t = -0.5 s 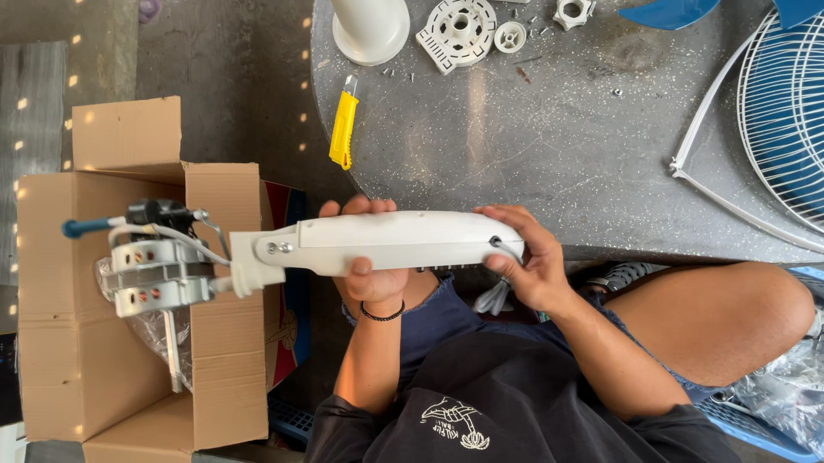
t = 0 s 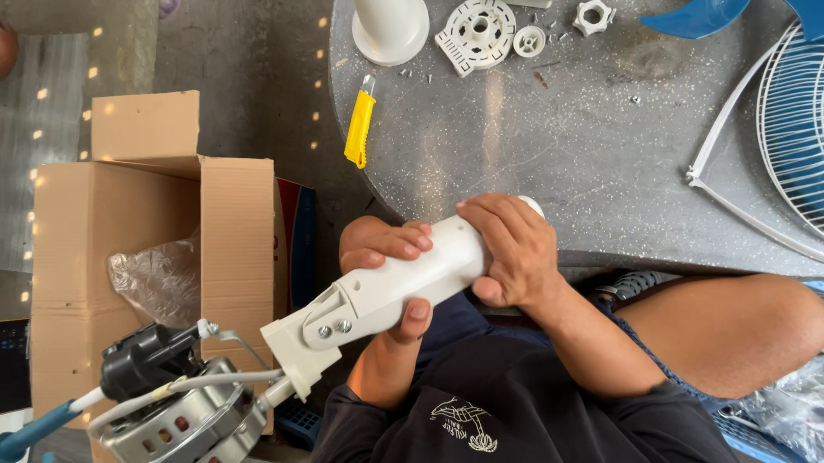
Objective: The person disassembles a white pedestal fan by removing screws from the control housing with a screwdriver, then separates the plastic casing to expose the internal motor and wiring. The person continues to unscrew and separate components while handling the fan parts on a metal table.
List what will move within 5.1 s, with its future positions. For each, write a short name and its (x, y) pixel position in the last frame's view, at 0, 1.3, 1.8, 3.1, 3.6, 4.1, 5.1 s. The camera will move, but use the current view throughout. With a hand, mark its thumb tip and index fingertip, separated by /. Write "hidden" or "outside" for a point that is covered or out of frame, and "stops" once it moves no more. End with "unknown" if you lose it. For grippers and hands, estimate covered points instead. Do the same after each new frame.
white fan control housing with motor and cord: (380, 293) (351, 317) (354, 312) (333, 285) (354, 313) (350, 313) (338, 312)
left hand: (426, 303)/(380, 255) (366, 349)/(326, 290) (369, 346)/(334, 284) (355, 315)/(324, 262) (388, 335)/(341, 294) (386, 337)/(337, 295) (376, 328)/(327, 284)
right hand: (463, 287)/(461, 206) (559, 196)/(512, 218) (588, 237)/(511, 217) (498, 244)/(515, 203) (492, 231)/(499, 222) (495, 240)/(504, 225) (502, 230)/(493, 223)

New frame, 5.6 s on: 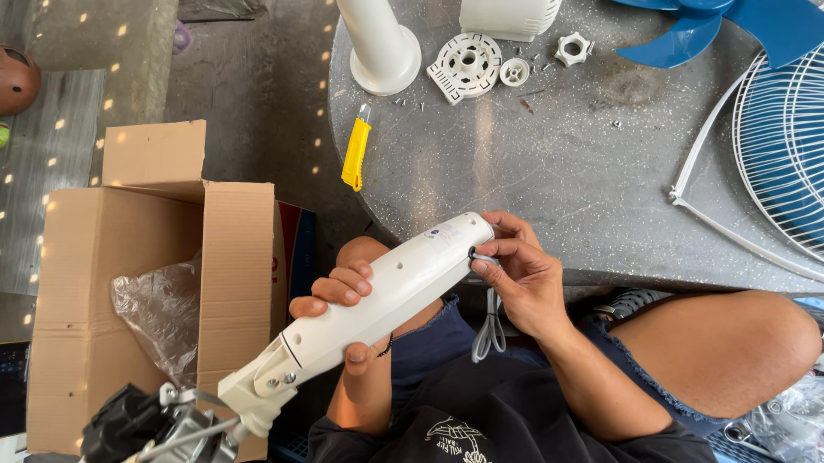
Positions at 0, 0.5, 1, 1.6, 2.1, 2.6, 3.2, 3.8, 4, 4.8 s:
white fan control housing with motor and cord: (335, 327) (295, 304) (310, 267) (332, 268) (342, 214) (338, 213) (367, 205) (425, 229) (427, 229) (360, 187)
green-handled screwdriver: hidden hidden hidden hidden hidden hidden (674, 201) (567, 170) (553, 174) (590, 178)
left hand: (361, 354)/(321, 307) (304, 344)/(275, 287) (316, 303)/(300, 243) (349, 296)/(325, 239) (360, 232)/(337, 184) (358, 237)/(336, 189) (394, 222)/(372, 177) (436, 264)/(430, 208) (443, 260)/(434, 205) (369, 197)/(342, 161)
right hand: (476, 264)/(476, 252) (490, 252)/(489, 225) (470, 250)/(452, 211) (489, 246)/(473, 207) (559, 332)/(561, 336) (534, 332)/(537, 317) (743, 227)/(731, 196) (549, 208)/(542, 203) (540, 224)/(532, 211) (608, 205)/(624, 170)

